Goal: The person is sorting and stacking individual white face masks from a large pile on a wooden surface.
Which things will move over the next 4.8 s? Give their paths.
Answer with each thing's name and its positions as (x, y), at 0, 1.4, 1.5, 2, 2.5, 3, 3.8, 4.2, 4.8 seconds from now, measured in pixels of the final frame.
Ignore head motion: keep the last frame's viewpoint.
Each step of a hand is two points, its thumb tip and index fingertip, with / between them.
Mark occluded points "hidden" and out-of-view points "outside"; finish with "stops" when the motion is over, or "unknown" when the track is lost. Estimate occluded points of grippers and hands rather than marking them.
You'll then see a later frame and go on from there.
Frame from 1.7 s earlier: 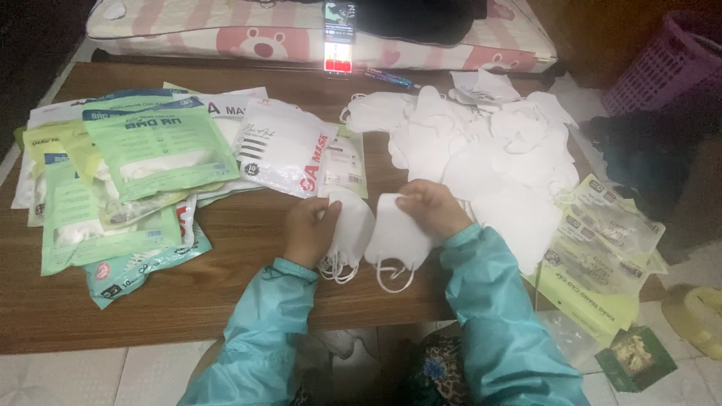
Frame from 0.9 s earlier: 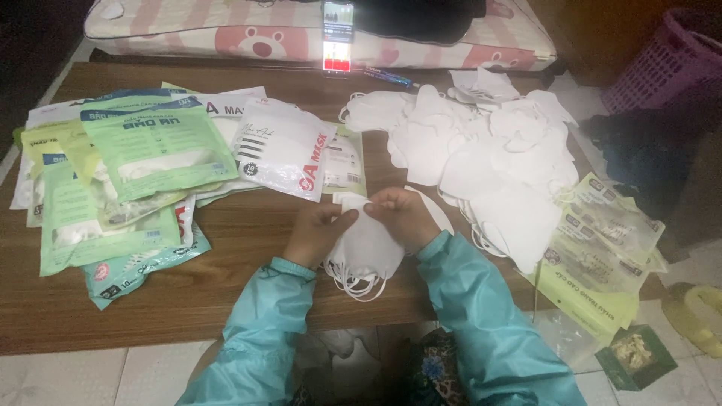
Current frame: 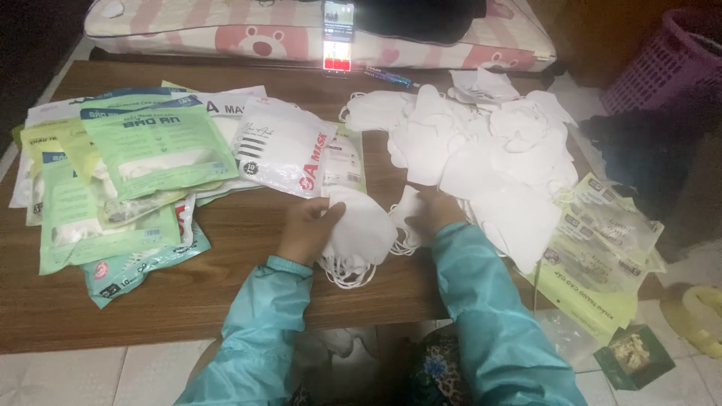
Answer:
stack of white face masks: (353, 233) (348, 233) (348, 234) (348, 238) (349, 238) (351, 237) (354, 235) (345, 217) (347, 226)
white face mask: (415, 214) (379, 223) (378, 224) (374, 230) (376, 220) (379, 234) (368, 234) hidden hidden
left hand: (342, 206)/(341, 207) (341, 202)/(340, 207) (341, 203)/(342, 208) (345, 204)/(349, 208) (339, 206)/(346, 206) (345, 204)/(347, 205) (353, 209)/(346, 201) (325, 193)/(306, 161) (328, 206)/(334, 197)
right hand: (407, 221)/(414, 192) (375, 226)/(375, 181) (369, 227)/(375, 181) (363, 235)/(368, 190) (391, 180)/(379, 178) (389, 218)/(381, 209) (374, 224)/(369, 211) (415, 217)/(416, 204) (414, 224)/(409, 185)

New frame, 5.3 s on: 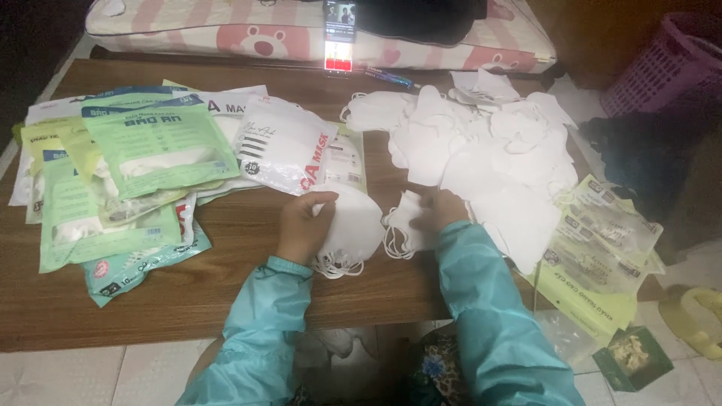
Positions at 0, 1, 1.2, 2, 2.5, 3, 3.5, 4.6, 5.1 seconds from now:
white face mask: (411, 218) (410, 218) (409, 219) (406, 212) (369, 231) (361, 226) (359, 225) hidden hidden
white face mask: hidden hidden hidden hidden hidden (412, 219) (412, 219) (375, 228) (368, 232)
left hand: (330, 206)/(335, 198) (329, 206)/(334, 198) (330, 206)/(334, 198) (334, 200)/(334, 198) (342, 202)/(344, 203) (336, 198)/(338, 200) (335, 199)/(337, 201) (337, 199)/(338, 201) (344, 203)/(346, 204)
right hand: (420, 223)/(423, 203) (423, 222)/(422, 197) (422, 220)/(423, 208) (410, 199)/(411, 190) (375, 210)/(374, 202) (413, 222)/(410, 187) (414, 222)/(421, 204) (378, 216)/(378, 209) (368, 219)/(366, 216)

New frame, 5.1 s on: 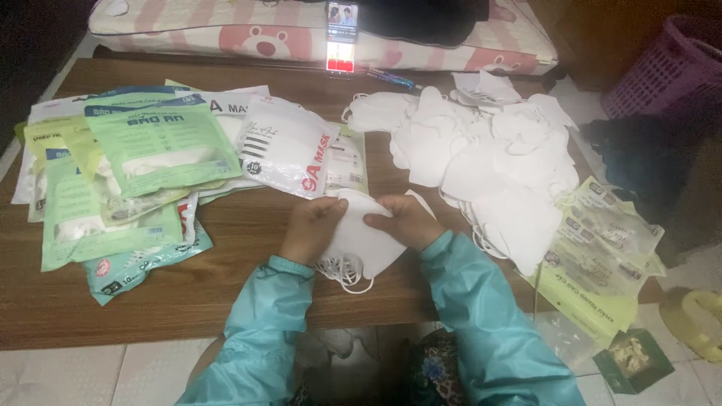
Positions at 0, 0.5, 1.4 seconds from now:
left hand: (344, 203)/(346, 205) (337, 198)/(342, 201) (330, 203)/(330, 201)
right hand: (368, 219)/(366, 216) (419, 213)/(414, 188) (415, 198)/(410, 186)

